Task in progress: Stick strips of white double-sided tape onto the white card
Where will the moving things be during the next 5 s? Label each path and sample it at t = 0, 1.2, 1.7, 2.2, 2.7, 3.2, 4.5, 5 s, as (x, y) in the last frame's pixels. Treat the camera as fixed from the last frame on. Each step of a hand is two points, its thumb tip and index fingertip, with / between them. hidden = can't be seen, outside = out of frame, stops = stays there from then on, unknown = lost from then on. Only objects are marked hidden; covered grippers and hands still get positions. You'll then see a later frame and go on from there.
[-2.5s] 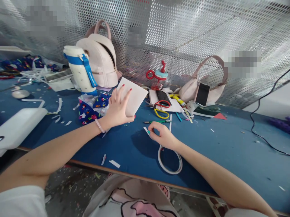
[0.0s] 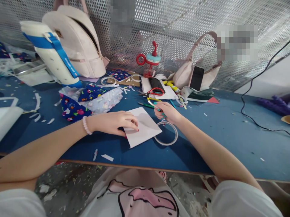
white card: (141, 127) (141, 131) (140, 141) stops
roll of white double-sided tape: (166, 133) (172, 127) (165, 128) (165, 135) (166, 137) (165, 138) (166, 136) (165, 135)
left hand: (129, 133)/(139, 133) (132, 127)/(139, 114) (131, 135)/(141, 124) (140, 131)/(143, 126) (138, 128)/(139, 131) (138, 131)/(137, 134) (129, 111)/(128, 114) (128, 106)/(127, 111)
right hand: (153, 105)/(161, 110) (177, 83)/(172, 102) (157, 103)/(156, 116) (143, 122)/(148, 127) (141, 125)/(145, 129) (140, 126)/(145, 130) (145, 121)/(144, 119) (147, 124)/(144, 123)

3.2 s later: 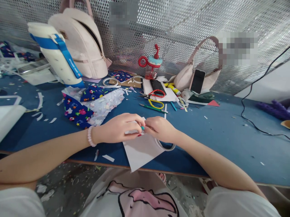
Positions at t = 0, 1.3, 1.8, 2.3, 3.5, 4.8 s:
roll of white double-sided tape: (165, 139) (167, 138) (166, 137) (170, 141) (173, 142) (172, 142)
left hand: (140, 132)/(138, 135) (131, 112)/(130, 115) (130, 107)/(129, 111) (118, 145)/(139, 128) (133, 135)/(132, 139) (131, 136)/(130, 139)
right hand: (142, 127)/(146, 132) (146, 122)/(145, 120) (148, 125)/(145, 125) (151, 140)/(149, 139) (145, 137)/(142, 138) (142, 135)/(139, 137)

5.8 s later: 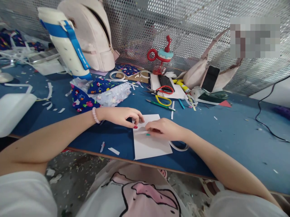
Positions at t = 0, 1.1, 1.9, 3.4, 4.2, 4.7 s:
roll of white double-sided tape: (179, 141) (178, 141) (178, 141) (172, 135) stops
left hand: (136, 127)/(133, 129) (136, 129)/(134, 133) (136, 119)/(135, 123) (127, 144)/(134, 138) (128, 142)/(135, 137) (128, 143)/(135, 136)

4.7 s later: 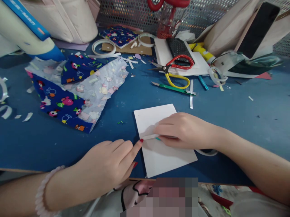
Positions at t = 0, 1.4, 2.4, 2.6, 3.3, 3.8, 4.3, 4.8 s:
roll of white double-sided tape: (204, 143) (206, 145) (210, 149) (210, 149) (212, 150) (212, 149) (212, 145) (211, 144)
left hand: (133, 158)/(141, 144) (132, 156)/(141, 142) (130, 155)/(142, 141) (133, 156)/(143, 142) (148, 139)/(149, 137) (150, 139)/(153, 140) (149, 138)/(151, 139) (148, 137)/(155, 137)
right hand: (159, 134)/(161, 139) (163, 139)/(155, 140) (163, 139)/(158, 139) (163, 138)/(158, 138) (175, 134)/(162, 137) (176, 133)/(165, 134) (181, 129)/(167, 132) (180, 131)/(165, 132)

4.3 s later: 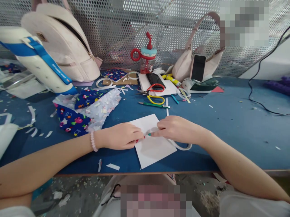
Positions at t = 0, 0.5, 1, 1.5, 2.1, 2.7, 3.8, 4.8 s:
white card: (150, 139) (151, 140) (151, 140) (151, 140) (151, 140) (151, 140) (153, 135) (149, 111)
roll of white double-sided tape: (180, 139) (182, 140) (182, 138) (185, 137) (186, 136) (185, 137) (192, 135) (198, 123)
left hand: (138, 141)/(140, 142) (137, 140)/(143, 140) (139, 140)/(147, 138) (139, 139)/(145, 138) (139, 139)/(147, 138) (140, 139)/(146, 138) (148, 128)/(149, 111) (147, 119)/(150, 110)
right hand: (159, 131)/(152, 135) (160, 133)/(151, 137) (164, 136)/(164, 133) (166, 129)/(166, 133) (162, 129)/(166, 132) (162, 130)/(167, 133) (167, 125)/(171, 127) (169, 110)/(175, 115)

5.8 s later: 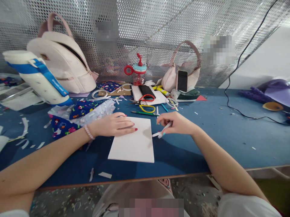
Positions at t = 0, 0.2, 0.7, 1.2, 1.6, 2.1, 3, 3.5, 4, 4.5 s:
white card: (134, 139) (133, 139) (132, 137) (129, 135) (123, 133) stops
green craft knife: (145, 113) (145, 113) (145, 113) (145, 113) (151, 112) (151, 120) (141, 119) (141, 119) (140, 119) hidden
left hand: (126, 128)/(135, 133) (126, 128)/(135, 133) (124, 127)/(136, 132) (138, 158)/(146, 137) (137, 147)/(135, 150) (136, 137)/(137, 119) (134, 143)/(135, 121) stops
right hand: (159, 133)/(157, 126) (158, 121)/(160, 124) (155, 121)/(154, 123) (153, 118)/(150, 116) (157, 112)/(154, 110) (154, 113)/(157, 115) (141, 117)/(140, 118) (140, 117)/(139, 119) (139, 116)/(139, 119) unknown

